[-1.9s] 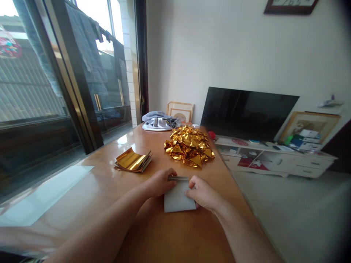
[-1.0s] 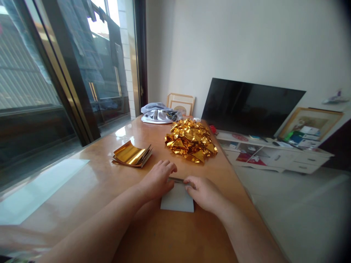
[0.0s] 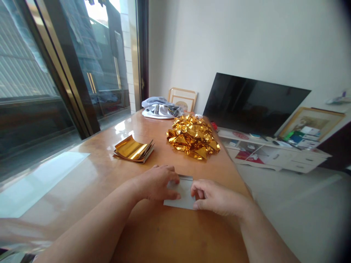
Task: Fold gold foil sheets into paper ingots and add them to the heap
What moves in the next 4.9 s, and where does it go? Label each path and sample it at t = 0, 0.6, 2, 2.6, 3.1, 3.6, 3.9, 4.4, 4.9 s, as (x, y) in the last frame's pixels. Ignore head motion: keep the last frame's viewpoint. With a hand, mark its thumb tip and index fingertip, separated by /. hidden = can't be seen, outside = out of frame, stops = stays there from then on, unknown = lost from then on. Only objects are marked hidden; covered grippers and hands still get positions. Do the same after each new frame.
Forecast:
gold foil sheet with white backing: (181, 193) (184, 189) (181, 182) stops
left hand: (179, 199)/(179, 187) (181, 201)/(178, 188) (177, 177)/(176, 178) (178, 177)/(176, 180) (174, 177)/(176, 178) (166, 177)/(170, 173) (166, 177)/(169, 178) (172, 182)/(173, 187) (173, 183)/(172, 188)
right hand: (196, 208)/(194, 199) (195, 209)/(193, 196) (186, 198)/(185, 187) (186, 196)/(187, 188) (187, 196)/(187, 186) stops

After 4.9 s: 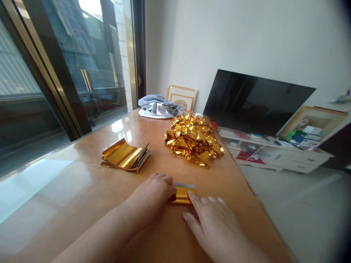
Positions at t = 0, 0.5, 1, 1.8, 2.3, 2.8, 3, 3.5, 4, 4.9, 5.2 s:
left hand: (172, 197)/(171, 203) (170, 194)/(168, 201) (165, 191)/(165, 193) (175, 193)/(176, 199) (179, 198)/(186, 190) (178, 199)/(183, 193) (177, 199)/(183, 193) (177, 199)/(180, 195) (177, 199)/(181, 195) (168, 189)/(175, 190) (170, 189)/(177, 190)
right hand: (190, 213)/(189, 198) (189, 212)/(189, 197) (188, 213)/(189, 196) (189, 213)/(190, 198) (193, 217)/(192, 193) (185, 224)/(181, 209) (186, 230)/(185, 215) (197, 226)/(197, 217) (192, 213)/(182, 209) (187, 224)/(173, 202) (186, 226)/(169, 200)

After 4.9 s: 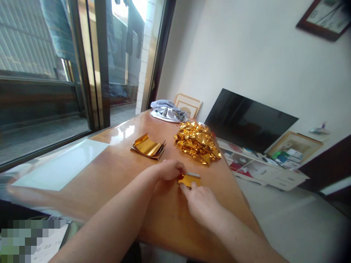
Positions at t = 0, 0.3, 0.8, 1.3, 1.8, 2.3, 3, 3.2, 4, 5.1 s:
gold foil sheet with white backing: (188, 180) (188, 180) (189, 179) (190, 180) (188, 179) (187, 181) (188, 188) (188, 186) (188, 183) (186, 183)
left hand: (178, 176)/(183, 178) (180, 176)/(185, 178) (183, 176)/(185, 175) (182, 176)/(183, 172) (184, 177)/(184, 174) (185, 178)/(185, 175) (187, 185)/(188, 180) (189, 181)/(185, 176) (186, 182)/(184, 178) (181, 183)/(183, 184)
right hand: (194, 199)/(182, 185) (193, 201)/(180, 183) (196, 195)/(191, 186) (201, 180)/(199, 174) (195, 180)/(194, 179) (193, 181)/(196, 180) (202, 179)/(197, 173) (201, 187)/(196, 183) (191, 193)/(187, 188) (193, 195)/(185, 189)

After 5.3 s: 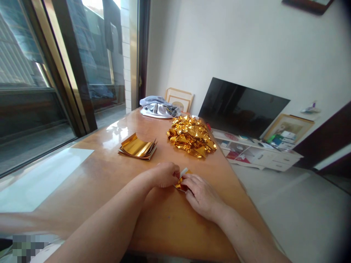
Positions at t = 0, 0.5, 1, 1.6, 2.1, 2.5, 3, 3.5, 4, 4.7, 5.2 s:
left hand: (176, 181)/(177, 181) (173, 184)/(177, 186) (174, 185)/(177, 185) (174, 184)/(175, 187) (177, 184)/(171, 187) (174, 181)/(172, 186) (180, 183)/(173, 185) (178, 183)/(172, 185) (178, 181)/(178, 180) (176, 184)/(180, 182) (177, 184)/(181, 181)
right hand: (189, 191)/(181, 187) (190, 191)/(184, 188) (187, 186)/(184, 189) (184, 182)/(187, 186) (183, 181)/(188, 184) (183, 180)/(188, 184) (184, 181)/(188, 184) (185, 180)/(187, 183) (184, 180)/(186, 183) (196, 182)/(200, 184) (194, 190)/(188, 191)

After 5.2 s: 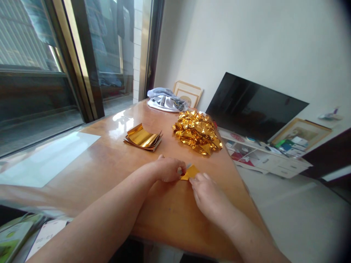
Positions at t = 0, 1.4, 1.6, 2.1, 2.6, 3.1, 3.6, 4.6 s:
gold foil sheet with white backing: (189, 173) (188, 174) (188, 173) (187, 171) (187, 173) (195, 186) (193, 190) (192, 187)
left hand: (179, 178)/(183, 175) (179, 174)/(184, 174) (181, 174)/(184, 174) (179, 176)/(179, 169) (180, 176)/(180, 168) (184, 177)/(188, 180) (185, 185)/(188, 184) unknown
right hand: (196, 186)/(189, 185) (189, 193)/(178, 179) (189, 194)/(180, 182) (196, 172)/(192, 161) (193, 169)/(193, 168) (199, 181)/(200, 178) (202, 187)/(202, 185) (201, 197)/(196, 195)

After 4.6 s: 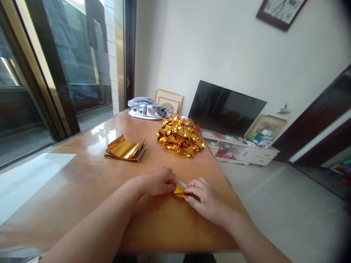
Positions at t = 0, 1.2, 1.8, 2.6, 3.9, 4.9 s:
right hand: (188, 198)/(184, 196) (183, 187)/(188, 191) (182, 187)/(188, 191) (186, 184)/(189, 190) (186, 188)/(191, 193) (189, 189)/(194, 191)

